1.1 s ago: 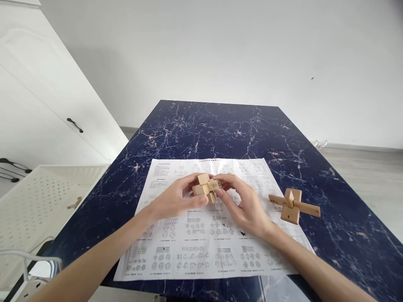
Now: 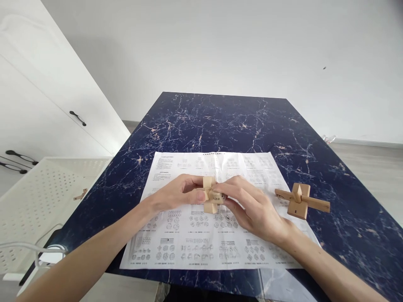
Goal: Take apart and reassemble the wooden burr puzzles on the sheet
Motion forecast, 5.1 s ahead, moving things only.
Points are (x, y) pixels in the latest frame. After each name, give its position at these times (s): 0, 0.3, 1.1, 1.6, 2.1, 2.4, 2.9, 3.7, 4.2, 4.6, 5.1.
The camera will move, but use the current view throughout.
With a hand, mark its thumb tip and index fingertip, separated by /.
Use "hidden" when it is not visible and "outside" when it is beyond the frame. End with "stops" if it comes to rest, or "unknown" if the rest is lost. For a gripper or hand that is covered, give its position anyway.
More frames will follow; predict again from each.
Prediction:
small pale notched block marked 1: (209, 195) (201, 190) (193, 171) (209, 173) (210, 175) (200, 164) (204, 178) hidden hidden hidden hidden
small pale notched block: (208, 184) (208, 181) (233, 173) (217, 182) (217, 182) (217, 182) (218, 180) (189, 171) hidden hidden hidden
small pale notched block marked 3: (216, 197) (216, 194) (205, 170) (218, 180) (223, 177) (216, 171) (224, 187) (194, 163) (182, 153) (184, 155) (180, 157)
left hand: (211, 198)/(217, 201) (211, 202)/(223, 185) (201, 179)/(205, 158) (215, 192)/(209, 156) (215, 190)/(210, 158) (209, 180)/(199, 150) (214, 196)/(214, 164) (195, 173)/(197, 161) (176, 159)/(177, 146) (186, 159)/(188, 151) (183, 158)/(176, 164)
right hand: (222, 199)/(210, 192) (223, 197)/(211, 188) (218, 189)/(228, 161) (220, 184)/(218, 177) (224, 176)/(229, 193) (231, 169)/(232, 180) (227, 171)/(227, 172) (223, 182)/(216, 172) (221, 183)/(216, 178) stops

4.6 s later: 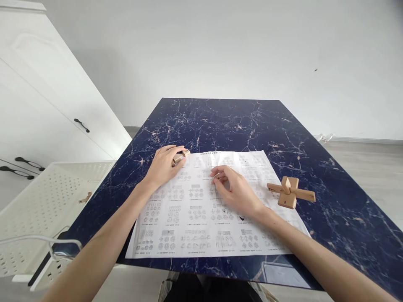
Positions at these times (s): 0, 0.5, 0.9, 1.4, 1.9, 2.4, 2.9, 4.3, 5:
small pale notched block marked 3: (183, 155) (179, 157) (177, 155) (172, 158) (171, 159) stops
flat wooden C-slotted plank marked 1: (288, 195) (288, 195) (288, 195) (288, 195) (280, 194) (213, 177) (209, 189) (205, 187) (207, 186)
flat wooden O-slotted plank marked 2: (286, 185) (286, 185) (286, 185) (286, 185) (278, 186) (212, 170) (207, 182) (205, 179) (205, 179)
flat wooden notched plank marked 3: (293, 192) (293, 192) (293, 192) (293, 192) (282, 191) (213, 173) (210, 183) (212, 176) (211, 178)
left hand: (185, 159)/(186, 152) (182, 158)/(176, 164) (179, 156)/(174, 156) (175, 157)/(176, 148) (177, 159)/(177, 152) (210, 206)/(206, 155) (215, 208)/(215, 170) (210, 210)/(215, 168) (213, 211)/(214, 163)
right hand: (216, 180)/(212, 177) (216, 180)/(211, 177) (216, 181)/(209, 176) (286, 205)/(279, 185) (293, 197)/(292, 194) (225, 177)/(219, 175) (221, 185)/(217, 183) (217, 187)/(217, 195) (219, 185)/(219, 195)

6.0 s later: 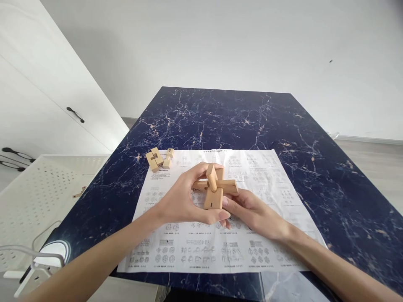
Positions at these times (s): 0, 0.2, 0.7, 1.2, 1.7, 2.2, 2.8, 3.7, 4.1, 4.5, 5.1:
flat wooden C-slotted plank marked 1: (214, 194) (214, 191) (224, 183) (231, 185) (212, 195) (190, 166) (183, 163) stops
flat wooden O-slotted plank marked 2: (212, 179) (211, 177) (221, 167) (224, 169) (211, 186) (222, 180) (225, 178) (246, 171) (257, 144) (202, 161) (188, 170)
flat wooden notched plank marked 3: (217, 185) (215, 184) (228, 175) (226, 177) (217, 191) (221, 180) (223, 179) (226, 179) (190, 162) (171, 173) (170, 170)
left hand: (225, 217)/(218, 188) (229, 218)/(217, 188) (213, 185)/(219, 163) (217, 181)/(213, 182) (223, 225)/(221, 167) (201, 174)/(190, 150) (217, 189)/(205, 196) (221, 188)/(209, 202) (188, 172)/(185, 186) (172, 176)/(168, 186) (178, 181)/(167, 187)
right hand: (219, 199)/(213, 213) (221, 195)/(216, 212) (230, 188)/(229, 204) (236, 188)/(239, 210) (226, 199)/(228, 219) (232, 186)/(235, 205) (234, 185)/(239, 200) (255, 180)/(253, 196) (265, 157)/(262, 168) (207, 163)/(206, 166) (203, 184)/(196, 172)

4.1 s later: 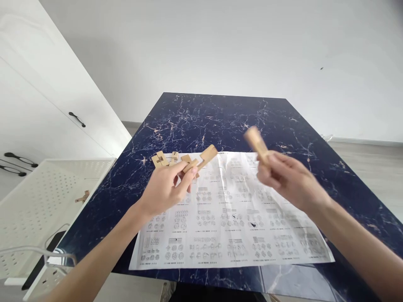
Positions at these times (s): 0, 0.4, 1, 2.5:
flat wooden O-slotted plank marked 2: (258, 146) (206, 162) (194, 169) (198, 166)
flat wooden notched plank marked 3: (199, 163) (179, 173) (178, 169) (181, 169)
left hand: (196, 172)/(192, 186) (179, 177)/(174, 186) (184, 182)/(174, 188) (213, 220)/(205, 228)
right hand: (266, 158)/(263, 167) (211, 165)/(210, 167) (209, 184)/(201, 173) (283, 227)/(274, 227)

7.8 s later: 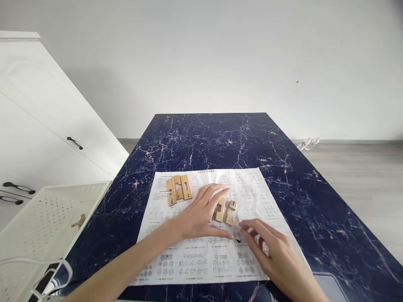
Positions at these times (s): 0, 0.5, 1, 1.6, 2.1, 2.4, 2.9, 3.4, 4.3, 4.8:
small pale notched block marked 1: (214, 211) (209, 202) (204, 183) (212, 189) (212, 191) (213, 199) (207, 196) (214, 197) (218, 199) (218, 196)
small pale notched block marked 3: (231, 212) (234, 200) (230, 187) (227, 195) (227, 184) (227, 190) (226, 184) (218, 198) stops
left hand: (235, 242)/(234, 191) (215, 218)/(216, 195) (203, 183)/(211, 188) (210, 193)/(217, 201) (216, 197)/(219, 203) (218, 201)/(218, 205) (213, 193)/(219, 194) (221, 206)/(226, 188) (226, 211)/(232, 208) (227, 209)/(235, 209)
right hand: (245, 233)/(240, 231) (229, 213)/(232, 197) (235, 181)/(235, 199) (224, 195)/(220, 193) (231, 190)/(228, 188) (232, 190)/(226, 191) (231, 187)/(225, 188) (221, 203)/(219, 197) (221, 204)/(230, 216) (221, 205)/(235, 214)

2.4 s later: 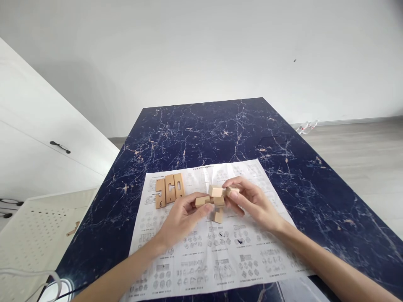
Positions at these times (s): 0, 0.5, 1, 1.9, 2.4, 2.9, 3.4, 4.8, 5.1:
small pale notched block marked 1: (208, 201) (202, 199) (209, 200) (214, 201) (214, 199) (216, 205) (217, 203) (211, 204) (213, 206)
small pale notched block: (219, 215) (219, 215) hidden hidden hidden hidden hidden (227, 208) (224, 208)
small pale notched block marked 3: (223, 192) (221, 185) (214, 200) (216, 204) (216, 203) (216, 205) (214, 200) (209, 199) (210, 200)
left hand: (214, 204)/(214, 207) (208, 196)/(215, 195) (218, 212)/(223, 188) (223, 215)/(230, 211) (225, 215)/(234, 212) (225, 222)/(234, 215) (224, 217)/(229, 205) (219, 224)/(209, 187) (218, 219)/(213, 189)
right hand: (229, 192)/(223, 191) (227, 187)/(221, 187) (217, 205)/(215, 198) (217, 208)/(229, 219) (218, 208)/(234, 216) (221, 204)/(234, 223) (222, 195)/(238, 219) (232, 217)/(213, 198) (226, 218)/(213, 192)

